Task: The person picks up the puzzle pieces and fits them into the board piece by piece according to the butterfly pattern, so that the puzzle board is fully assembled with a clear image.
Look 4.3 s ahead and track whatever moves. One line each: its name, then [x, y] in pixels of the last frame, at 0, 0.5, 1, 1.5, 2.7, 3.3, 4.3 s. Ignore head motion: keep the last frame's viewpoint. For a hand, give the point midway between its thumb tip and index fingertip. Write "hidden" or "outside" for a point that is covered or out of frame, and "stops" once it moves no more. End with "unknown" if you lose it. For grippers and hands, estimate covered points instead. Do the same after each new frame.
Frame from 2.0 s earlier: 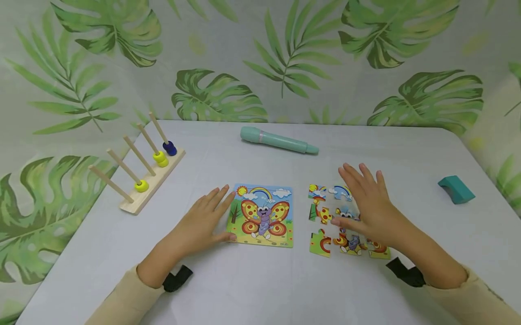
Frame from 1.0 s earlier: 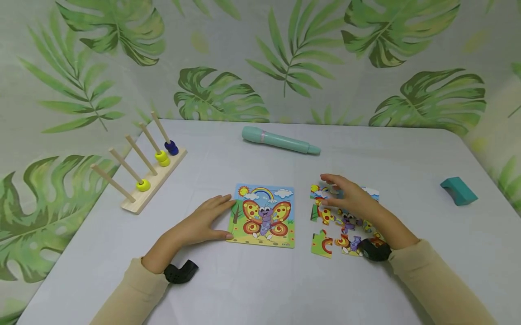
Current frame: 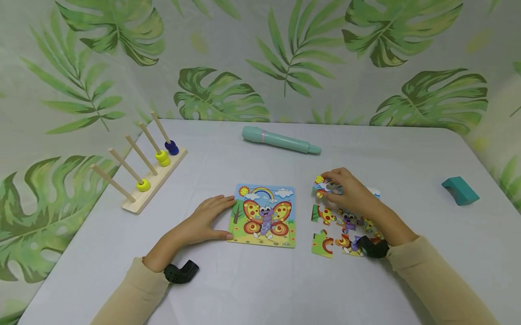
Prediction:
sun puzzle piece: [322, 185] [282, 180] [247, 192] stops
right hand: [324, 186] [285, 180] [253, 192] [253, 196] [253, 191] [322, 179] [343, 190]

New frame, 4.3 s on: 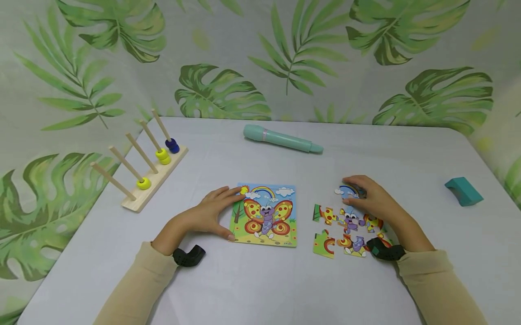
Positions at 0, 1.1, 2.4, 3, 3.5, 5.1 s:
rainbow puzzle piece: [348, 191] [315, 175] [261, 195] [263, 194] stops
right hand: [345, 189] [311, 174] [262, 195] [265, 194] [272, 194] [370, 188]

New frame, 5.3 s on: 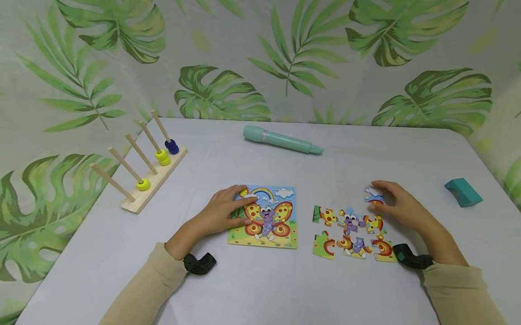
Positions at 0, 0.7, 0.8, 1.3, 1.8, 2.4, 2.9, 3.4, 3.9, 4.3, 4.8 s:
cloud puzzle piece: [374, 195] [375, 196] [375, 192] [338, 181] [283, 188] [284, 197] [284, 197] [284, 197] [285, 195] stops
right hand: [373, 193] [375, 196] [375, 193] [338, 184] [283, 190] [283, 199] [282, 200] [283, 199] [284, 198] [286, 195] [308, 191]

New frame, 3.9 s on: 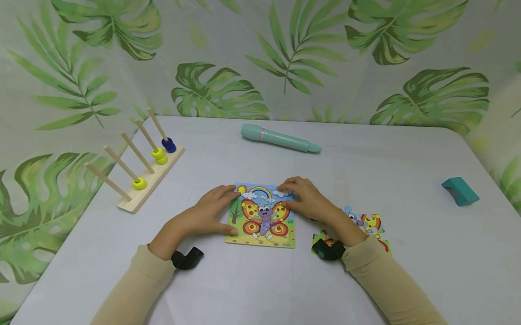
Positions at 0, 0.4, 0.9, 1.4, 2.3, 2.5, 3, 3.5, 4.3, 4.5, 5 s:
tree and wing puzzle piece: [322, 215] [322, 215] [322, 215] [322, 215] [323, 214] [323, 212] [286, 207] [248, 210] stops
right hand: [282, 197] [284, 194] [307, 190] [324, 207] [323, 214] [323, 212] [287, 206] [253, 211] [252, 211] [253, 210] [254, 206]

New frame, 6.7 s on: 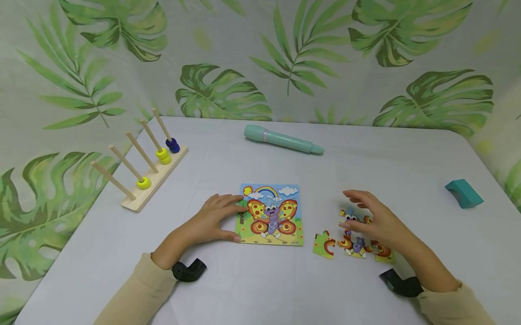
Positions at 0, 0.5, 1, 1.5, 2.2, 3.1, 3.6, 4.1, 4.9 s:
butterfly face puzzle piece: [352, 218] [352, 221] [352, 221] [352, 218] [324, 207] [273, 210] stops
right hand: [345, 208] [351, 216] [350, 217] [351, 216] [326, 204] [274, 209] stops

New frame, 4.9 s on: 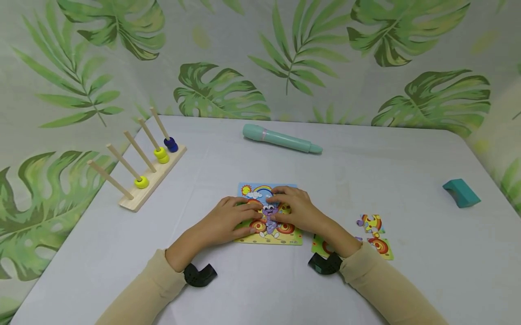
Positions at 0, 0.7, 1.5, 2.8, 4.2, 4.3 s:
yellow wing puzzle piece: [372, 223] [372, 223] [372, 223] [371, 222] [291, 211] [289, 210]
right hand: [272, 208] [272, 208] [302, 200] [364, 222] [286, 211] [285, 211]

